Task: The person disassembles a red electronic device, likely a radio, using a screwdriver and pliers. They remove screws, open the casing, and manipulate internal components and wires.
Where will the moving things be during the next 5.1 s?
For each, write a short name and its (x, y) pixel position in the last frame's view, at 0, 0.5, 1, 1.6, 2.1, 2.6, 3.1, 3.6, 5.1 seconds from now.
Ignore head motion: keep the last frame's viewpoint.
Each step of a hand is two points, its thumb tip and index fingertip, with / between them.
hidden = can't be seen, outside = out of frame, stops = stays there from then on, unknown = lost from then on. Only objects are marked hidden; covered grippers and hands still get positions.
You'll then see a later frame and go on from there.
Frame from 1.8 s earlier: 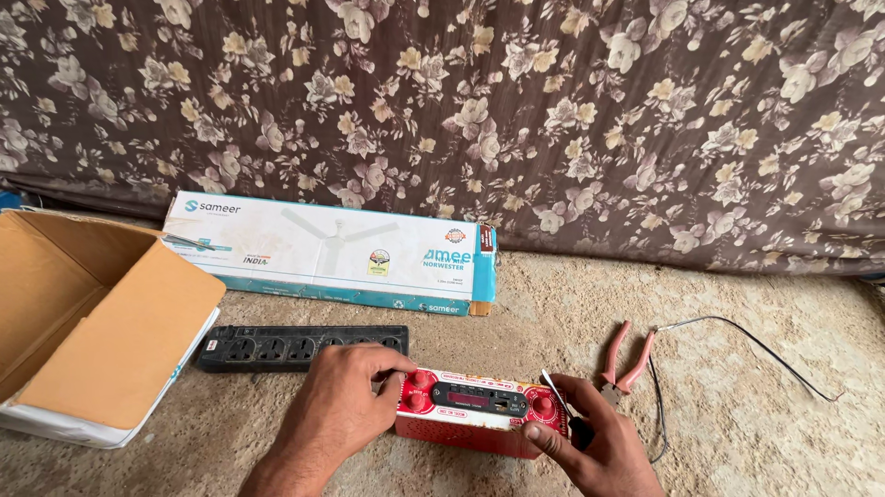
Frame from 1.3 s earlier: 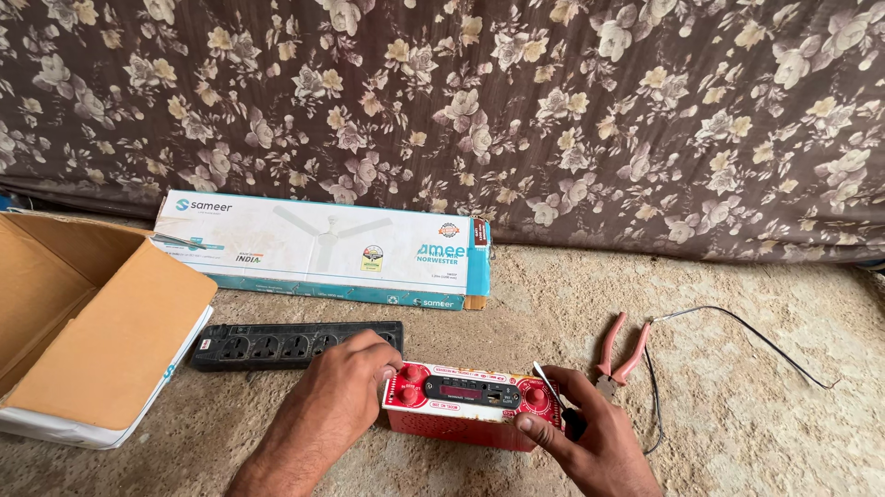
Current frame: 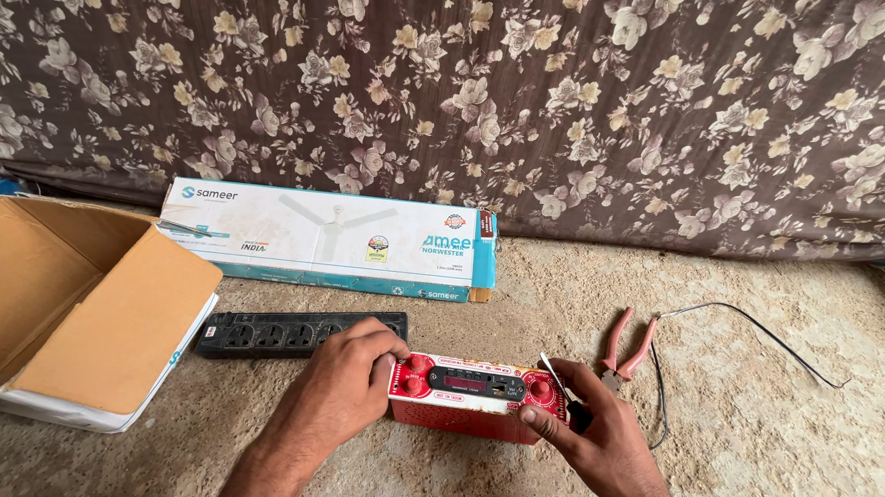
left hand: (392, 359)/(407, 356) (400, 364)/(396, 363) (403, 368)/(403, 357) (402, 370)/(396, 362) (401, 367)/(397, 362) (385, 380)/(391, 367) (386, 366)/(407, 363) (399, 373)/(409, 369) (403, 370)/(393, 362)

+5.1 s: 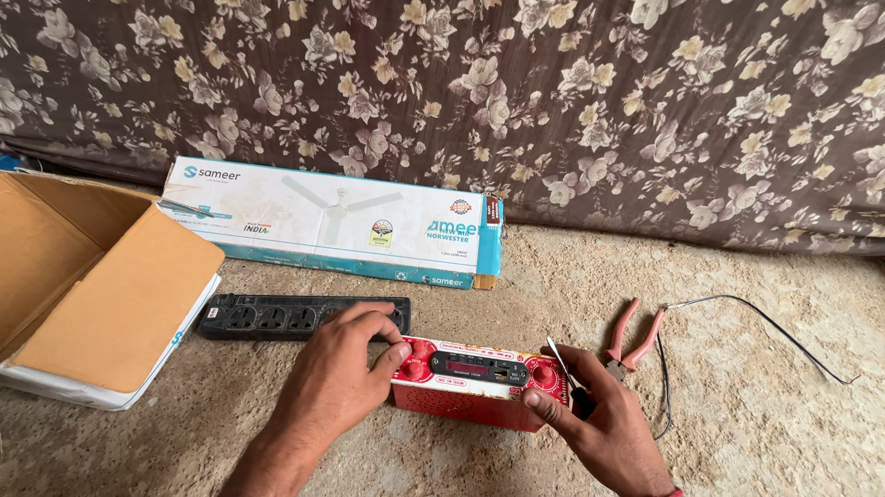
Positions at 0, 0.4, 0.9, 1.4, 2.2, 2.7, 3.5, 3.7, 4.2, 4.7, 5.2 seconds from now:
red box-shaped radio: (476, 382) (476, 384) (478, 381) (475, 378) (468, 393) (467, 395) stops
black-handled screwdriver: (575, 388) (576, 388) (578, 388) (583, 382) (601, 329) (458, 273) (426, 293) (424, 294) (404, 299) (395, 303) (404, 306)
left hand: (405, 357)/(395, 350) (397, 354)/(394, 344) (402, 352)/(397, 336) (424, 402)/(414, 306) (424, 401)/(418, 336) (420, 402)/(421, 340) (417, 404)/(413, 336) (415, 400)/(412, 335) (365, 292)/(375, 260) (395, 309)/(393, 282) (404, 292)/(402, 278)
right hand: (525, 395)/(550, 352) (524, 394)/(551, 351) (526, 390)/(554, 349) (550, 380)/(572, 351) (596, 340)/(607, 309) (442, 288)/(469, 238) (420, 315)/(415, 285) (419, 317)/(413, 287) (406, 336)/(398, 300) (408, 336)/(404, 313) (418, 341)/(410, 310)

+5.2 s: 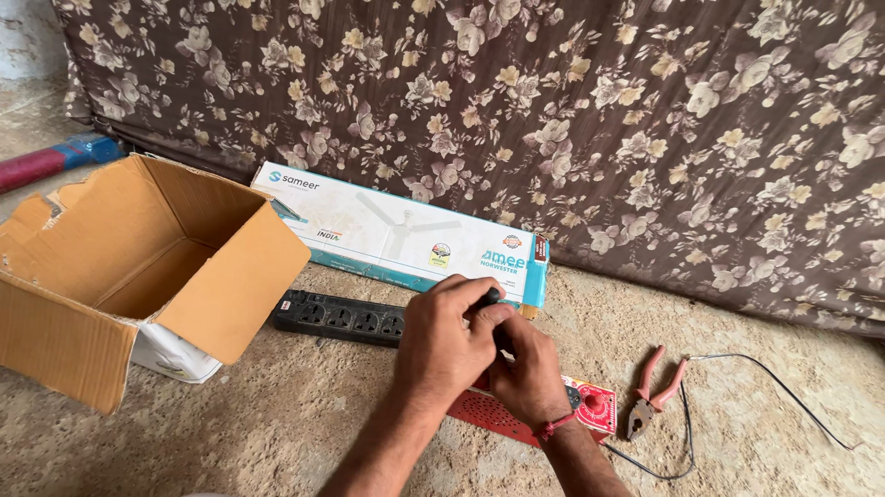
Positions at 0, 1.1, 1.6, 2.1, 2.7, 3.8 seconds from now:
left hand: (503, 306)/(501, 294) (521, 254)/(506, 309) (527, 257)/(503, 310) (504, 257)/(504, 299) (514, 259)/(482, 308) (483, 251)/(501, 291)
right hand: (490, 352)/(488, 323) (507, 345)/(492, 350) (484, 351)/(477, 329) (478, 351)/(477, 327) (470, 350)/(477, 339) (473, 339)/(481, 339)

